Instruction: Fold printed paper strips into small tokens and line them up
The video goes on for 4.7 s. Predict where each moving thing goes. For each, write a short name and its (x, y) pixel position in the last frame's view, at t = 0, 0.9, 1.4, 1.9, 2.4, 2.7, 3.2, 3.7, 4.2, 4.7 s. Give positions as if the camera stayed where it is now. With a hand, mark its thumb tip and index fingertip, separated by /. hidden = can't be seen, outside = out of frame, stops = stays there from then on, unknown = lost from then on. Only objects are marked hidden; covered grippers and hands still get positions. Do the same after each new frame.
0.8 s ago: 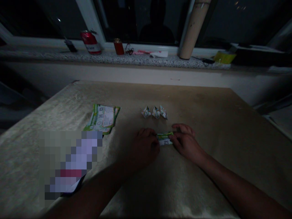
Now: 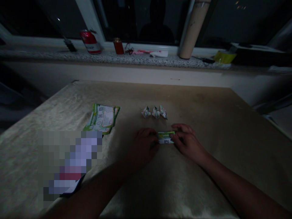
green and white printed paper: (166, 137) (168, 148) (166, 141) (163, 143) (163, 143) (161, 143) (159, 141) (161, 143) (164, 142) (167, 143)
left hand: (158, 145)/(159, 143) (161, 151)/(162, 142) (160, 140)/(159, 135) (157, 141)/(158, 137) (156, 142)/(158, 138) (155, 142)/(160, 137) (155, 142)/(153, 140) (155, 143)/(151, 139) (156, 145)/(157, 138) (161, 151)/(162, 145)
right hand: (172, 136)/(172, 141) (169, 165)/(166, 148) (177, 135)/(176, 135) (168, 150)/(162, 143) (166, 150)/(161, 141) (166, 150)/(161, 141) (165, 150)/(158, 142) (170, 144)/(165, 140) (173, 142)/(168, 135) (170, 148)/(166, 135)

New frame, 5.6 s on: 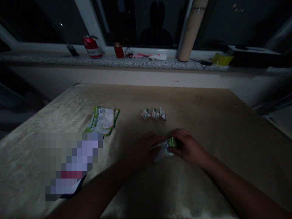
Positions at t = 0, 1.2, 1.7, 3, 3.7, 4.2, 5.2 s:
green and white printed paper: (165, 149) (170, 146) (169, 139) (169, 156) (169, 157) (165, 150) (165, 151)
left hand: (159, 148)/(164, 142) (160, 150)/(167, 146) (161, 147)/(163, 149) (166, 156)/(164, 163) (167, 156)/(162, 164) (164, 150)/(163, 142) (162, 145)/(160, 146)
right hand: (170, 149)/(169, 141) (175, 149)/(170, 145) (176, 146)/(177, 156) (168, 153)/(165, 150) (168, 154)/(165, 152) (171, 146)/(170, 147) (170, 146)/(170, 146)

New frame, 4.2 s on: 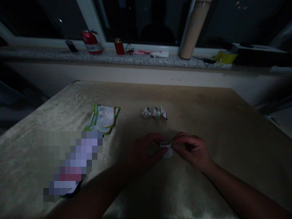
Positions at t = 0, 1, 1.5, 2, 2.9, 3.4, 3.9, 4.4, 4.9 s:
green and white printed paper: (166, 150) (166, 151) (167, 151) (166, 151) (166, 153) (168, 158) (166, 157) (166, 157) (169, 156)
left hand: (165, 149)/(164, 142) (163, 145)/(161, 146) (164, 145)/(162, 146) (164, 146)/(162, 146) (164, 146)/(161, 146) (168, 152)/(167, 155) (163, 150)/(163, 152) (164, 150)/(164, 151) (163, 149)/(162, 149)
right hand: (172, 146)/(171, 147) (172, 145)/(172, 146) (173, 145)/(172, 146) (173, 146)/(171, 146) (172, 145)/(172, 146) (171, 151)/(171, 152) (179, 146)/(180, 149) (172, 151)/(171, 150) (175, 149)/(174, 150)

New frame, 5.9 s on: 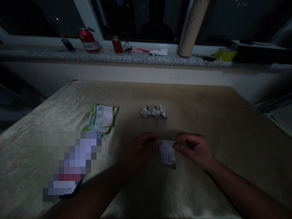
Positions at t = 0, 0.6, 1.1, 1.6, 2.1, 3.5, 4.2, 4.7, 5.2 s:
left hand: (160, 141)/(159, 143) (165, 146)/(164, 148) (164, 145)/(165, 148) (165, 145)/(165, 148) (164, 146)/(163, 147) (165, 146)/(164, 148) (165, 146)/(164, 151) (166, 148)/(164, 154) (166, 148)/(163, 154)
right hand: (174, 147)/(174, 145) (172, 148)/(171, 148) (173, 148)/(171, 148) (172, 145)/(171, 148) (175, 144)/(173, 149) (172, 143)/(173, 147) (170, 146)/(172, 151) (171, 146)/(172, 150) (173, 144)/(174, 148)

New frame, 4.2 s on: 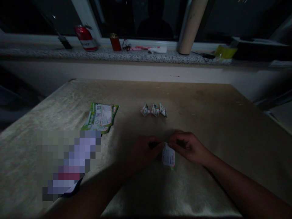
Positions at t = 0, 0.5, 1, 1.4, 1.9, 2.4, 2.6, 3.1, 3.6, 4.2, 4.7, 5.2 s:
green and white printed paper: (168, 155) (168, 155) (169, 153) (172, 151) (173, 149) (173, 148) (173, 146) (175, 141) (167, 145) (164, 145) (165, 145) (168, 147)
left hand: (164, 144)/(164, 149) (166, 146)/(164, 152) (165, 147)/(163, 153) (166, 147)/(163, 152) (166, 148)/(163, 153) (166, 149)/(163, 155) (165, 149)/(162, 154) (164, 146)/(160, 155) (161, 141)/(163, 143) (161, 139)/(161, 143) (161, 141)/(161, 145) (166, 147)/(165, 148)
right hand: (169, 145)/(171, 149) (170, 144)/(172, 149) (172, 142)/(173, 146) (174, 139)/(175, 143) (175, 138)/(175, 142) (175, 136)/(175, 140) (175, 136)/(175, 140) (179, 131)/(178, 134) (174, 142)/(174, 141) (175, 141)/(173, 141) (175, 141)/(173, 141) (173, 147)/(171, 147)

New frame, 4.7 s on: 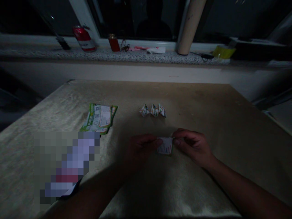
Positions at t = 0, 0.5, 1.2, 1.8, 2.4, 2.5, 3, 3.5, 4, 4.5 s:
green and white printed paper: (164, 145) (167, 148) (166, 150) (170, 151) (170, 150) (169, 150) (169, 151) (170, 149) stops
left hand: (160, 141)/(161, 146) (166, 148)/(164, 148) (161, 144)/(160, 145) (163, 146)/(163, 147) stops
right hand: (175, 141)/(173, 141) (172, 148)/(170, 147) (172, 146)/(171, 142) (172, 144)/(172, 146) (172, 146)/(171, 147) (172, 145)/(171, 147) (171, 145)/(171, 147) (172, 143)/(172, 145) stops

